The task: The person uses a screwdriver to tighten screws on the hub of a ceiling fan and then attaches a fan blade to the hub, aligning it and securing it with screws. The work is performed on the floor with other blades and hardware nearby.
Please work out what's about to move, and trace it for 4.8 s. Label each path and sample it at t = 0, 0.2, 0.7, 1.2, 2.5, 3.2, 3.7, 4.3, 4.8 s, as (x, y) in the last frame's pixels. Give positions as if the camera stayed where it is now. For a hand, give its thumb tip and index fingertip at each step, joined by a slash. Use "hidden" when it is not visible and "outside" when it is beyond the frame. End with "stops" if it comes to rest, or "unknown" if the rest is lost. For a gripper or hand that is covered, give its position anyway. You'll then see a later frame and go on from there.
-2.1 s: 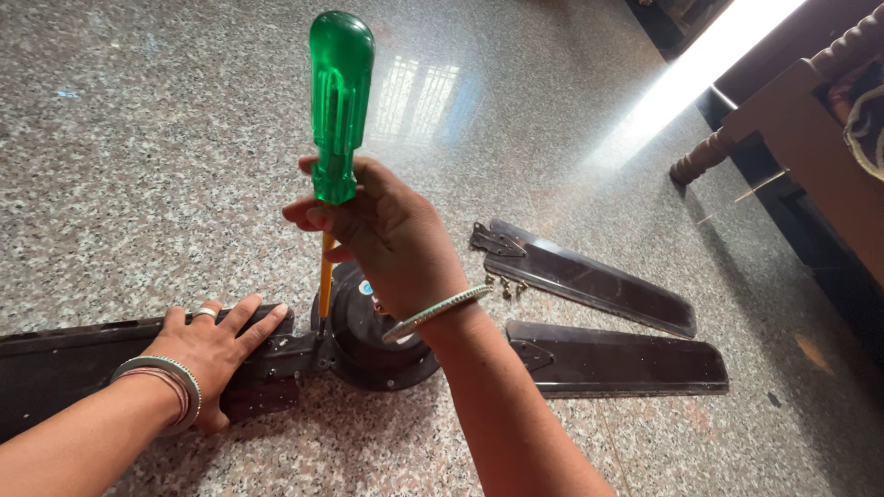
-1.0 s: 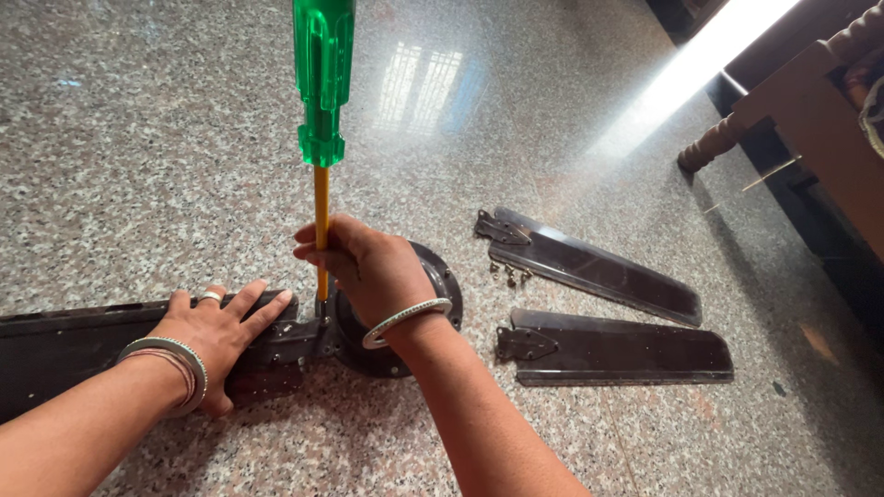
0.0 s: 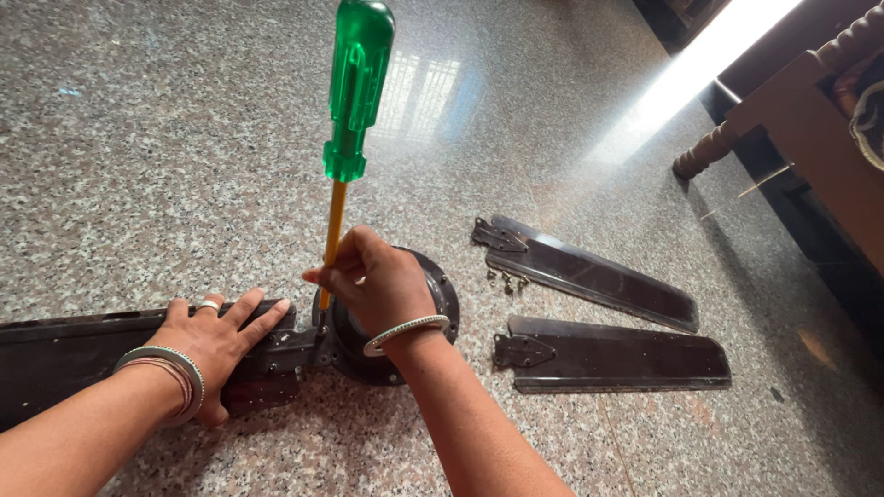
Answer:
green-handled screwdriver: (341, 177) (357, 172) (337, 191) (325, 191) (335, 184) (325, 191) (342, 207) (309, 210) (331, 203)
right hand: (311, 276)/(340, 266) (324, 270)/(320, 254) (308, 287)/(334, 274) (315, 290)/(313, 279) (319, 295)/(313, 282) (309, 299)/(320, 286) (309, 302)/(332, 284) (308, 311)/(313, 306) (310, 301)/(320, 294)

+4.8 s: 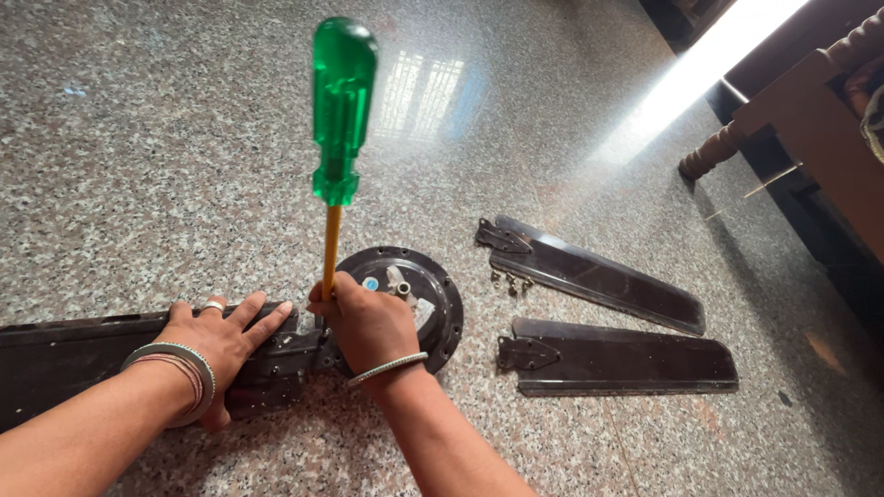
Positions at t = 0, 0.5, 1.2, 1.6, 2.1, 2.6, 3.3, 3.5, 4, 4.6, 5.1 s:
green-handled screwdriver: (334, 202) (362, 177) (313, 221) (318, 216) (333, 219) (336, 209) (300, 234) (294, 244) (323, 217) (328, 219) (389, 212)
right hand: (312, 300)/(322, 294) (318, 286)/(332, 281) (310, 302)/(309, 288) (308, 297)/(317, 285) (316, 291)/(322, 284) (317, 287)/(324, 281) (301, 305)/(302, 291) (294, 315)/(302, 297) (305, 294)/(313, 280) (306, 285)/(318, 278) (342, 276)/(337, 271)

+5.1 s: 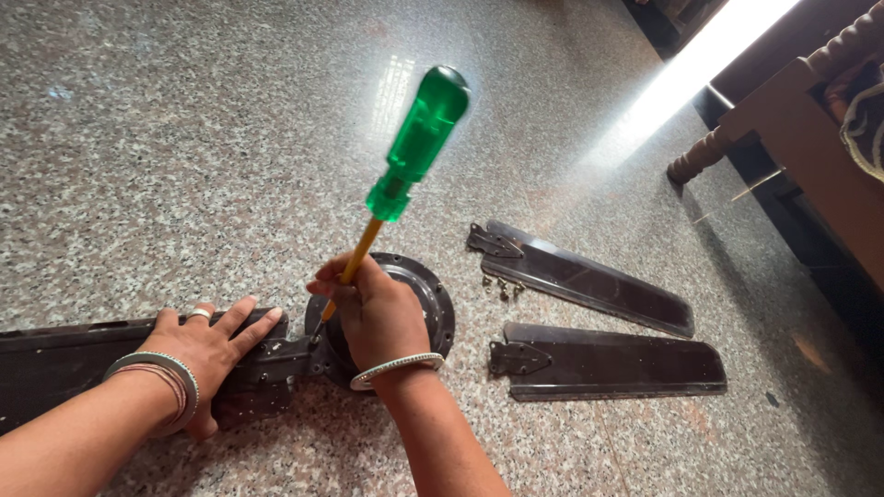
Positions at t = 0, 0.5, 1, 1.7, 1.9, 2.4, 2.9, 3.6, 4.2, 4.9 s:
green-handled screwdriver: (380, 217) (419, 176) (361, 191) (364, 203) (360, 204) (353, 189) (339, 198) (387, 228) (388, 254) (398, 259)
left hand: (200, 441)/(278, 311) (201, 443)/(277, 314) (202, 443)/(278, 314) (241, 438)/(277, 313) (273, 398)/(280, 306) (324, 346)/(314, 274) (366, 290)/(340, 220) (442, 272)/(428, 220) (411, 254)/(430, 267) (413, 255)/(429, 266)
right hand: (332, 281)/(327, 276) (364, 261)/(355, 252) (381, 275)/(367, 275) (380, 283)/(376, 289) (380, 284)/(375, 288) (398, 275)/(396, 273) (420, 255)/(427, 259) (470, 261)/(476, 262) (453, 297)/(456, 294) (511, 307)/(497, 289)

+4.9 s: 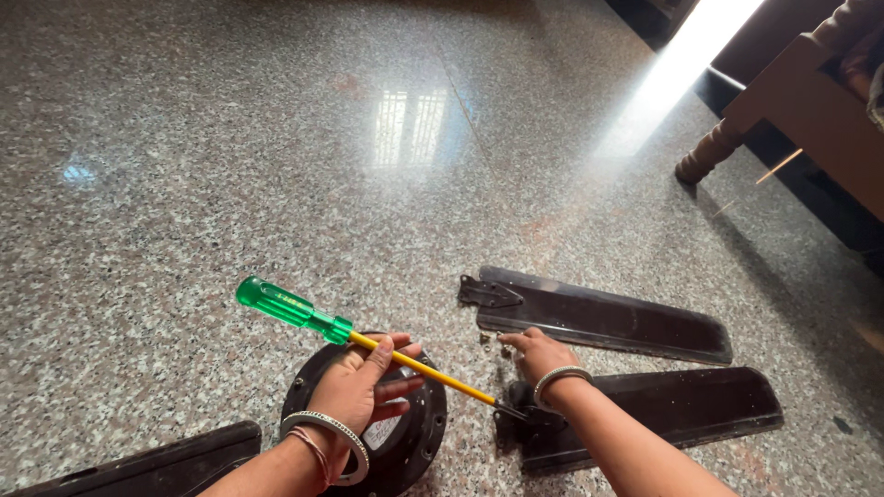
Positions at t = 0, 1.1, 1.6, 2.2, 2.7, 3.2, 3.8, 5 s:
green-handled screwdriver: (370, 344) (363, 357) (288, 371) (292, 384) (325, 385) (323, 386) (318, 386) (308, 392)
small metal screw: hidden (507, 361) (489, 357) (392, 390) (377, 394) (376, 397) (368, 396) (353, 407)
left hand: (385, 338)/(408, 344) (381, 359)/(403, 358) (306, 371)/(337, 367) (308, 376)/(331, 389) (363, 395)/(370, 401) (358, 398)/(369, 400) (355, 393)/(365, 396) (346, 390)/(348, 408)
right hand: (519, 359)/(502, 340) (510, 369)/(504, 359) (496, 360)/(490, 360) (405, 394)/(401, 376) (377, 402)/(377, 387) (380, 403)/(379, 394) (370, 406)/(370, 398) (358, 416)/(361, 399)

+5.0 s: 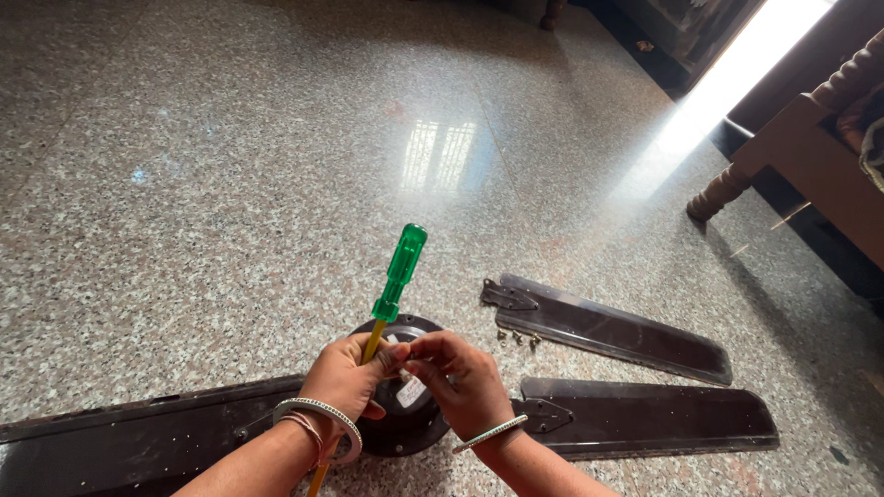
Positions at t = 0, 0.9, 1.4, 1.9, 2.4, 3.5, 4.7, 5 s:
green-handled screwdriver: (373, 342) (349, 334) (310, 326) (295, 366) (258, 413) (262, 422) (274, 382) (274, 382)
dark brown fan blade: (156, 440) (156, 440) (156, 440) (134, 464) (140, 460) (148, 463) (153, 456) (156, 469)
small metal screw: (407, 358) (385, 351) (371, 370) hidden hidden hidden hidden hidden
left hand: (404, 342)/(400, 362) (379, 330)/(379, 349) (337, 323)/(334, 333) (310, 420)/(290, 384) (312, 451)/(292, 396) (320, 448)/(305, 379) (291, 390)/(273, 382) (292, 387)/(269, 387)
right hand: (411, 363)/(414, 352) (390, 356)/(391, 346) (372, 377)/(380, 363) (376, 401)/(378, 387) (377, 405)/(379, 391) (381, 393)/(384, 381) (430, 374)/(437, 364) (428, 372)/(435, 362)

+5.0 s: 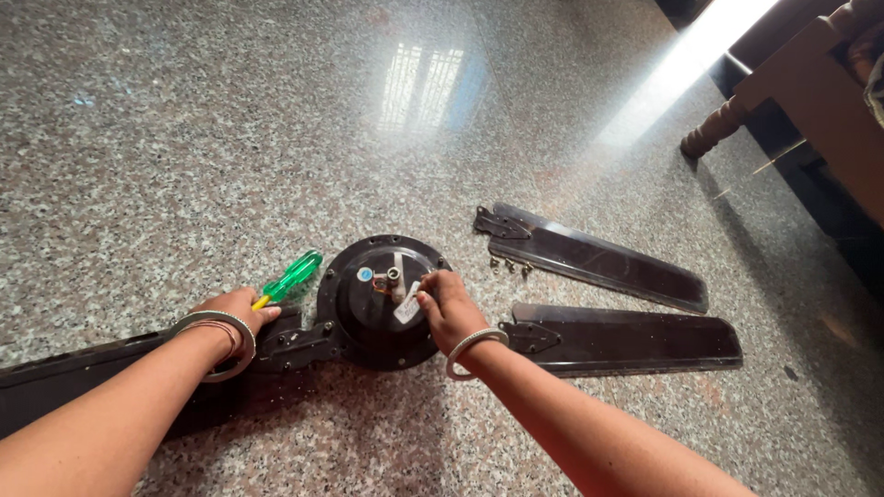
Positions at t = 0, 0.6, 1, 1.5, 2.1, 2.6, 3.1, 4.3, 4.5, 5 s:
green-handled screwdriver: (257, 305) (253, 301) (253, 298) (256, 278) (316, 238) (355, 184) (363, 192) (337, 206) (344, 195) (367, 187)
dark brown fan blade: (141, 387) (148, 383) (154, 381) (149, 384) (149, 384) (149, 384) (148, 386) (142, 351) (138, 358) (154, 358)
left hand: (277, 310)/(252, 311) (274, 308)/(244, 324) (274, 305)/(242, 320) (275, 272)/(272, 289) (300, 208)/(326, 225) (371, 276)/(345, 244) (276, 421)/(307, 301) (263, 405)/(308, 307) stops
right hand: (418, 294)/(425, 285) (416, 308)/(422, 298) (414, 311)/(422, 303) (415, 299)/(424, 294) (404, 289)/(401, 293) (421, 245)/(426, 246) (415, 249)/(417, 251) (392, 264)/(402, 258) (392, 258)/(400, 254) (398, 262)/(404, 259)

